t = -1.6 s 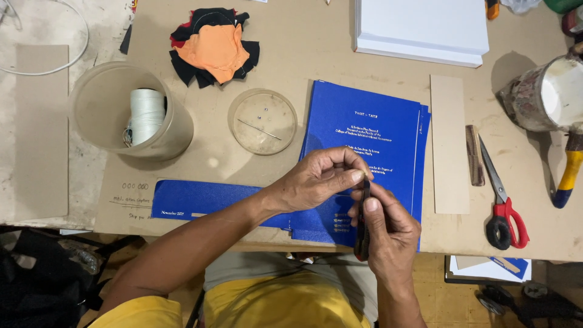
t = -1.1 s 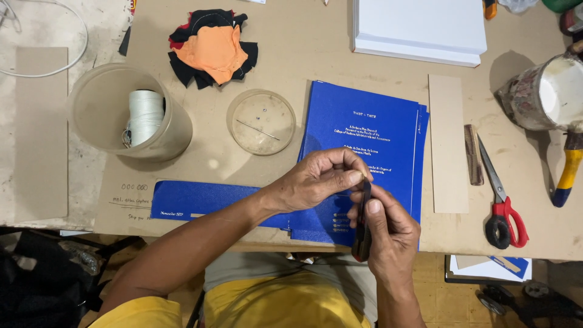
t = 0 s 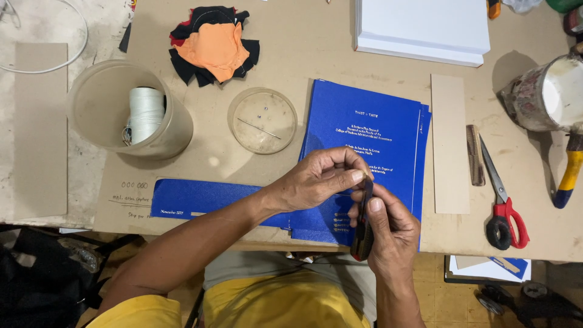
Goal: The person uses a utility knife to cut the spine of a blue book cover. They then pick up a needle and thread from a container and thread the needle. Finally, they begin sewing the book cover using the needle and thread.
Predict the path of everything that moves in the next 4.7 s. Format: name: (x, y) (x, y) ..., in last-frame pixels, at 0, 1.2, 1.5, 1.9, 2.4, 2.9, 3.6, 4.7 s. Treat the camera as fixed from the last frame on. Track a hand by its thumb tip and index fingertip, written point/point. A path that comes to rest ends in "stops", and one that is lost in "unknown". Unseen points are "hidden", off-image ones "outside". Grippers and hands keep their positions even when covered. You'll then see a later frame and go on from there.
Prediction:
right hand: (373, 203)/(365, 184) (375, 201)/(364, 183) (373, 201)/(364, 184) (378, 207)/(380, 181) (376, 208)/(372, 180) (375, 207)/(372, 179) (377, 205)/(371, 181) (368, 200)/(366, 178)

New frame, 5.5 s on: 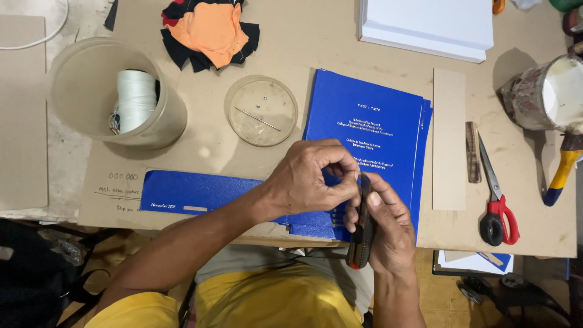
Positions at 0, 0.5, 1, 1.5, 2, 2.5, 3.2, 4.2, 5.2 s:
black utility knife with red end: (361, 223) (362, 223) (365, 223) (369, 225) (370, 225) (362, 219) (370, 223) (376, 231) (373, 229)
left hand: (352, 173)/(351, 178) (353, 176)/(355, 179) (353, 175)/(355, 180) (355, 175)/(356, 173) (367, 177)/(373, 170) (368, 177)/(369, 170) (361, 173)/(359, 175) (354, 183)/(350, 191) (357, 181)/(355, 184)
right hand: (372, 198)/(362, 176) (377, 198)/(368, 175) (380, 197)/(370, 176) (384, 200)/(376, 178) (385, 200)/(376, 179) (377, 197)/(374, 173) (383, 204)/(376, 177) (383, 212)/(367, 186) (383, 205)/(370, 181)

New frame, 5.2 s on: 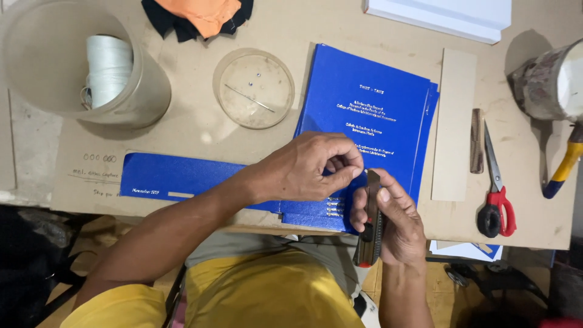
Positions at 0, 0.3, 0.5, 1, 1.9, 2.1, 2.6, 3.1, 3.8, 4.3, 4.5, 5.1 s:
black utility knife with red end: (370, 220) (369, 218) (367, 217) (364, 221) (364, 221) (354, 228) (375, 243) (392, 272) (409, 302) (417, 267) (415, 241) (426, 228)
narrow blue book spine strip: (228, 181) (228, 181) (228, 181) (228, 181) (228, 181) (228, 181) (228, 181) (228, 181) (228, 181) (228, 181) (228, 181) (253, 187)
left hand: (357, 170)/(353, 173) (357, 173)/(356, 177) (355, 172)/(357, 176) (357, 171)/(351, 179) (359, 179)/(359, 175) (367, 180)/(369, 177) (384, 205)/(392, 207) (417, 249)/(420, 248) (436, 268)/(439, 265) (389, 200)/(389, 167) (411, 179)/(405, 159) (280, 197)/(269, 173)
right hand: (382, 195)/(369, 169) (381, 194)/(370, 168) (379, 195)/(369, 168) (375, 197)/(363, 171) (378, 194)/(363, 171) (372, 200)/(357, 176) (403, 236)/(391, 206) (451, 297)/(440, 263) (440, 290)/(435, 262) (456, 258)/(449, 234) (451, 229)/(437, 201) (441, 204)/(419, 184)

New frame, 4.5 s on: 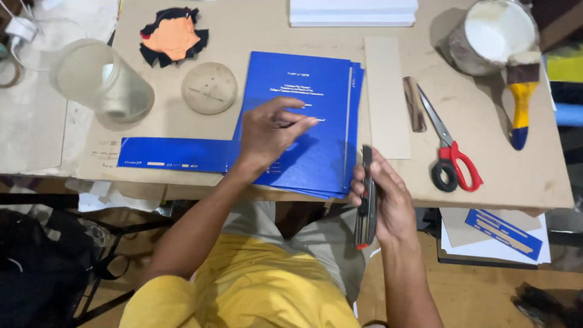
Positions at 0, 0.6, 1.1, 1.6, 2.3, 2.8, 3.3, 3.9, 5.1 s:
black utility knife with red end: (366, 199) (374, 184) (387, 150) (400, 118) stops
long steel needle: (209, 96) (209, 96) (209, 96) (209, 96) (296, 133) (367, 165) (384, 161) (377, 157) (372, 154)
narrow blue book spine strip: (196, 156) (210, 154) (182, 154) (176, 153) (168, 154) (178, 150) stops
left hand: (316, 119)/(305, 103) (221, 151)/(208, 131) (189, 137)/(177, 125) (180, 149)/(176, 148) (198, 148)/(191, 146) (311, 152)/(316, 133) (314, 166)/(313, 144) (287, 163)/(284, 145) (267, 174)/(274, 169)
right hand: (374, 167)/(364, 147) (358, 144)/(348, 138) (356, 101)/(378, 94) (225, 115)/(218, 116) (219, 93)/(202, 77) (364, 163)/(372, 153) (377, 159)/(385, 156) (381, 154)/(390, 150) (378, 153)/(387, 149)

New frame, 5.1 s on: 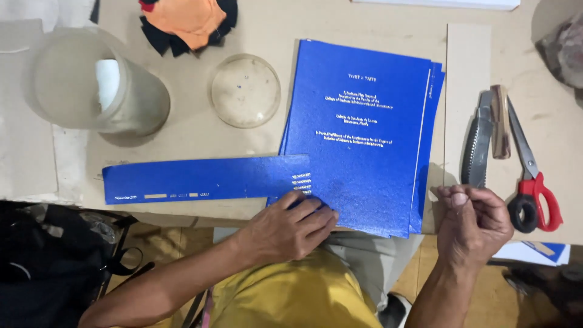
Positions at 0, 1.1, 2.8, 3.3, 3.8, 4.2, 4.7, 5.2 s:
long steel needle: (448, 195) hidden hidden hidden hidden outside outside (506, 56)
left hand: (326, 221)/(334, 214) (240, 92)/(244, 103) (241, 106)/(240, 110) (236, 100)/(239, 100) (222, 81)/(228, 63) (237, 81)/(232, 60) (240, 82)/(235, 60) (238, 79)/(238, 63)
right hand: (456, 194)/(468, 190) (466, 188)/(477, 186) (504, 174)/(473, 188) (526, 169)/(528, 167) outside outside outside outside

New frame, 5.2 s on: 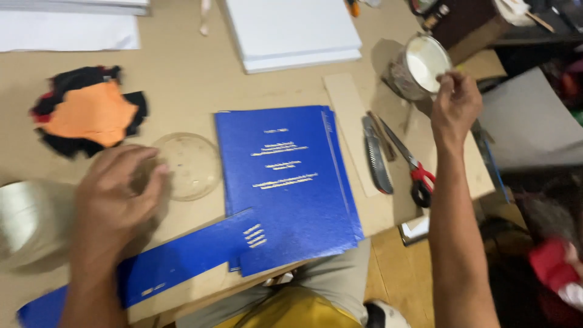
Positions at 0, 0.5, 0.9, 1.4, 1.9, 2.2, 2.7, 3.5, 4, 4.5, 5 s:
long steel needle: (360, 97) (261, 139) (198, 146) (200, 145) (229, 155) (239, 154) (243, 157) (242, 160) (242, 160) (239, 161) (253, 169)
left hand: (160, 169)/(155, 156) (143, 180)/(151, 170) (171, 178)/(172, 175) (162, 175)/(166, 170) (200, 185)/(209, 171) (204, 186)/(214, 172) (206, 188)/(215, 176) (207, 188)/(216, 178) (209, 190)/(217, 181) (212, 192)/(219, 181) (217, 195)/(216, 169)
right hand: (447, 80)/(443, 78) (278, 127)/(278, 124) (205, 141)/(201, 134) (206, 139)/(203, 134) (235, 152)/(236, 143) (244, 152)/(245, 144) (248, 155)/(248, 146) (247, 157)/(248, 147) (246, 158)/(247, 150) (245, 159)/(246, 151) (257, 168)/(262, 159)

